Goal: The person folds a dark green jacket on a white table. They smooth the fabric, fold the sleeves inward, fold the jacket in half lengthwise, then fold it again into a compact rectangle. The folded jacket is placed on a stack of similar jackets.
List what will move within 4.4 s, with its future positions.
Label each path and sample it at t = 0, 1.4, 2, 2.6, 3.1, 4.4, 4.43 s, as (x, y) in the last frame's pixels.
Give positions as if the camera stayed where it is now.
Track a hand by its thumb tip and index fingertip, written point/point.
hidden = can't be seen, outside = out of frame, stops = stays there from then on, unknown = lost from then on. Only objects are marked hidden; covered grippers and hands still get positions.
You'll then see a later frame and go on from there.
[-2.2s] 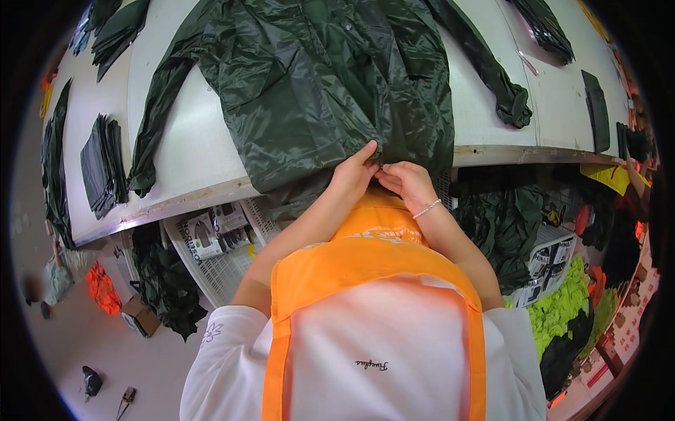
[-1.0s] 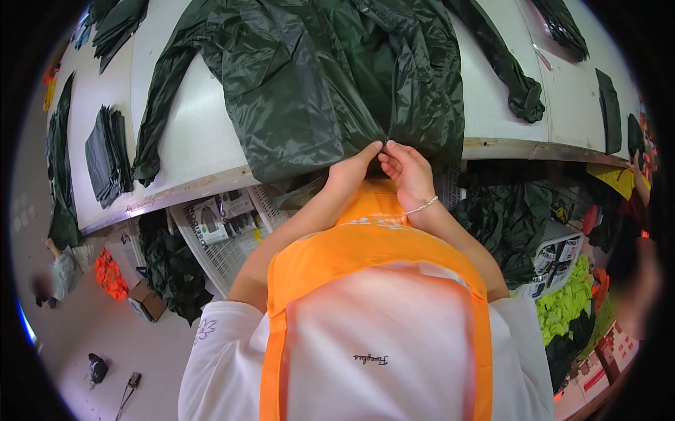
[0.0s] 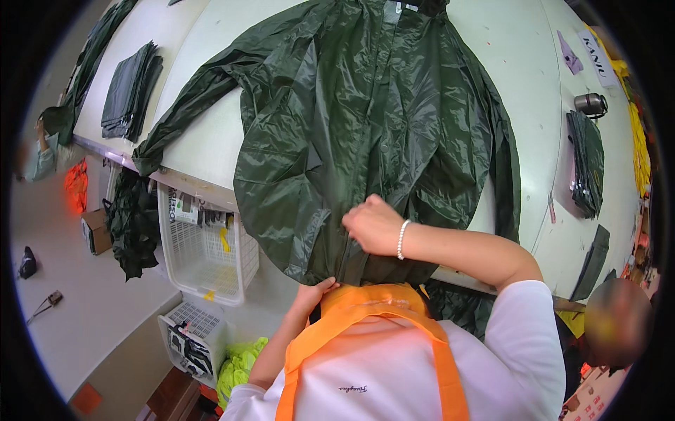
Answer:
dark green jacket: (364, 142) (366, 126) (363, 119) (378, 117) (378, 124) (385, 119) (385, 119)
small thread snips: (552, 208) (552, 208) (552, 208) (544, 211) (441, 7) hidden hidden
left hand: (331, 279)/(328, 270) (394, 41)/(389, 41) (391, 26)/(392, 30) (418, 42)/(417, 41) (414, 58)/(414, 57) (408, 20)/(410, 23) (407, 19)/(410, 23)
right hand: (359, 229)/(356, 225) (397, 57)/(398, 54) (432, 60)/(429, 58) (544, 218)/(547, 218) (449, 25)/(447, 25) (435, 51)/(440, 54) (435, 51)/(440, 54)

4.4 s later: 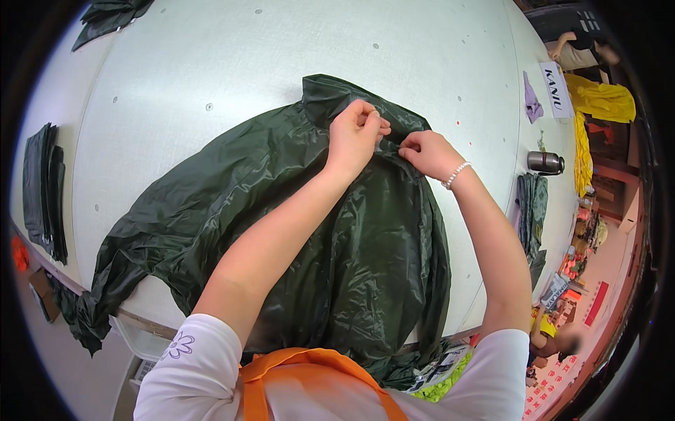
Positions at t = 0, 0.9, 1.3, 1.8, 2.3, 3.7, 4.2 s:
dark green jacket: (332, 232) (317, 232) (317, 232) (316, 230) (313, 221) (309, 240) (305, 245)
small thread snips: hidden (485, 206) (484, 244) stops
left hand: (376, 113)/(379, 117) (205, 374)/(198, 381) (230, 374)/(207, 368) (340, 136)/(319, 135) (341, 136)/(318, 138) (320, 224)/(302, 233) (314, 225)/(312, 241)
right hand: (401, 153)/(404, 152) (483, 208)/(485, 204) (455, 204)/(463, 193) (351, 150)/(353, 146) (346, 148)/(351, 143) (330, 245)/(334, 239) (316, 240)/(320, 237)

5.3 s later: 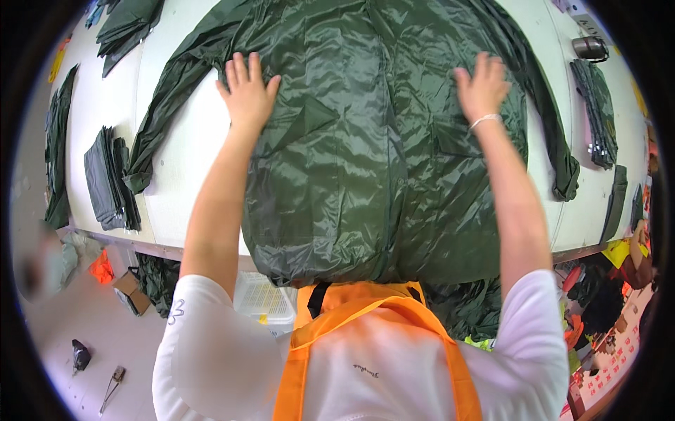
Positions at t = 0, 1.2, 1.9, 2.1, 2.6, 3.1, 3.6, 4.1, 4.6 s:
dark green jacket: (374, 121) (374, 108) (380, 113) (380, 114) (380, 119) (390, 122) (390, 123) (385, 110) (384, 105)
left hand: (280, 78)/(254, 53) (367, 99)/(355, 100) (379, 166)/(372, 187) (354, 150)/(361, 173) (357, 192)/(349, 184) (345, 177)/(330, 150) (376, 238)/(359, 234) (374, 229)/(360, 228) (375, 231)/(366, 241)
right hand: (459, 69)/(483, 55) (375, 115)/(390, 119) (380, 180)/(379, 176) (372, 176)/(376, 177) (377, 186)/(388, 184) (442, 182)/(470, 160) (387, 248)/(397, 242) (384, 238)/(390, 235) (383, 248)/(386, 247)

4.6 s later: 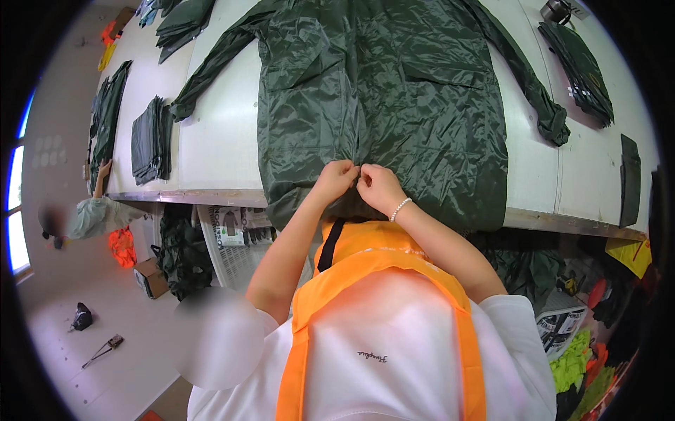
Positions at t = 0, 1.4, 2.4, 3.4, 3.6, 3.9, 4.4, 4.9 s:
dark green jacket: (374, 84) (374, 82) (371, 90) (381, 96) (376, 98) (376, 98) (381, 95) (398, 98)
right hand: (361, 179)/(366, 180) (362, 187)/(366, 179) (356, 186)/(366, 183) (529, 136)/(537, 146) (543, 107)/(542, 106) (531, 97)/(531, 96) (372, 75)/(367, 67) (354, 81)/(368, 85)

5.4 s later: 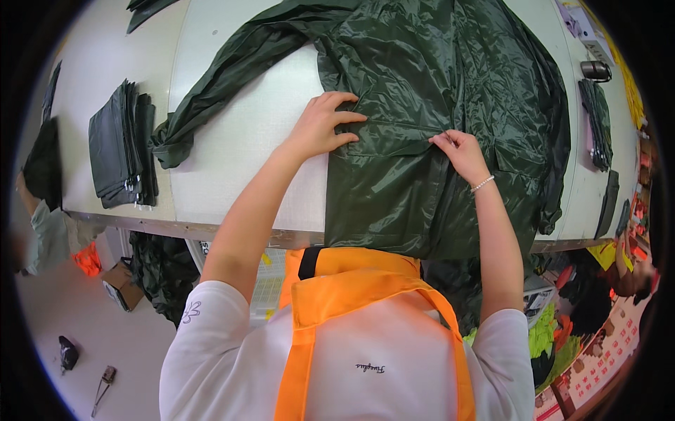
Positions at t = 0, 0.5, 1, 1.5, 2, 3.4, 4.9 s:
small thread snips: hidden (404, 113) (359, 128) (358, 127) (359, 155) (357, 121) (416, 244)
left hand: (353, 140)/(361, 115) (357, 108)/(337, 117) (360, 109)/(340, 119) (359, 108)/(341, 119) (360, 107)/(342, 119) (355, 101)/(349, 110) (335, 219)/(331, 220)
right hand: (436, 137)/(439, 143) (406, 122)/(417, 111) (364, 138)/(371, 130) (352, 129)/(355, 118) (363, 156)/(364, 150) (359, 128)/(366, 115) (381, 219)/(380, 202)

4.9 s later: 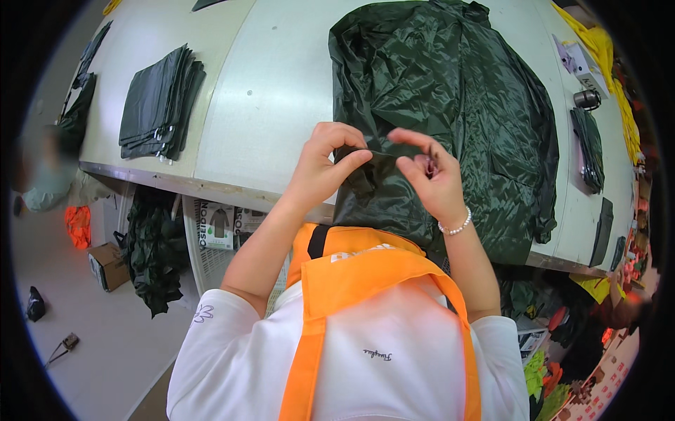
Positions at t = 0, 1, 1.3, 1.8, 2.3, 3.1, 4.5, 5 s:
small thread snips: (430, 166) (418, 157) (409, 151) (408, 165) (401, 167) (399, 167) hidden hidden
left hand: (361, 156)/(358, 154) (379, 163)/(385, 155) (369, 139)/(371, 141) (375, 140)/(374, 140) (374, 141)/(374, 143) (383, 135)/(384, 139) (337, 181)/(330, 138) (400, 169)/(395, 146)
right hand: (400, 160)/(400, 145) (397, 147)/(399, 148) (401, 156)/(413, 148) (394, 164)/(404, 159) (397, 171)/(407, 164) (402, 176)/(414, 165) (401, 145)/(393, 142) (425, 125)/(429, 120)

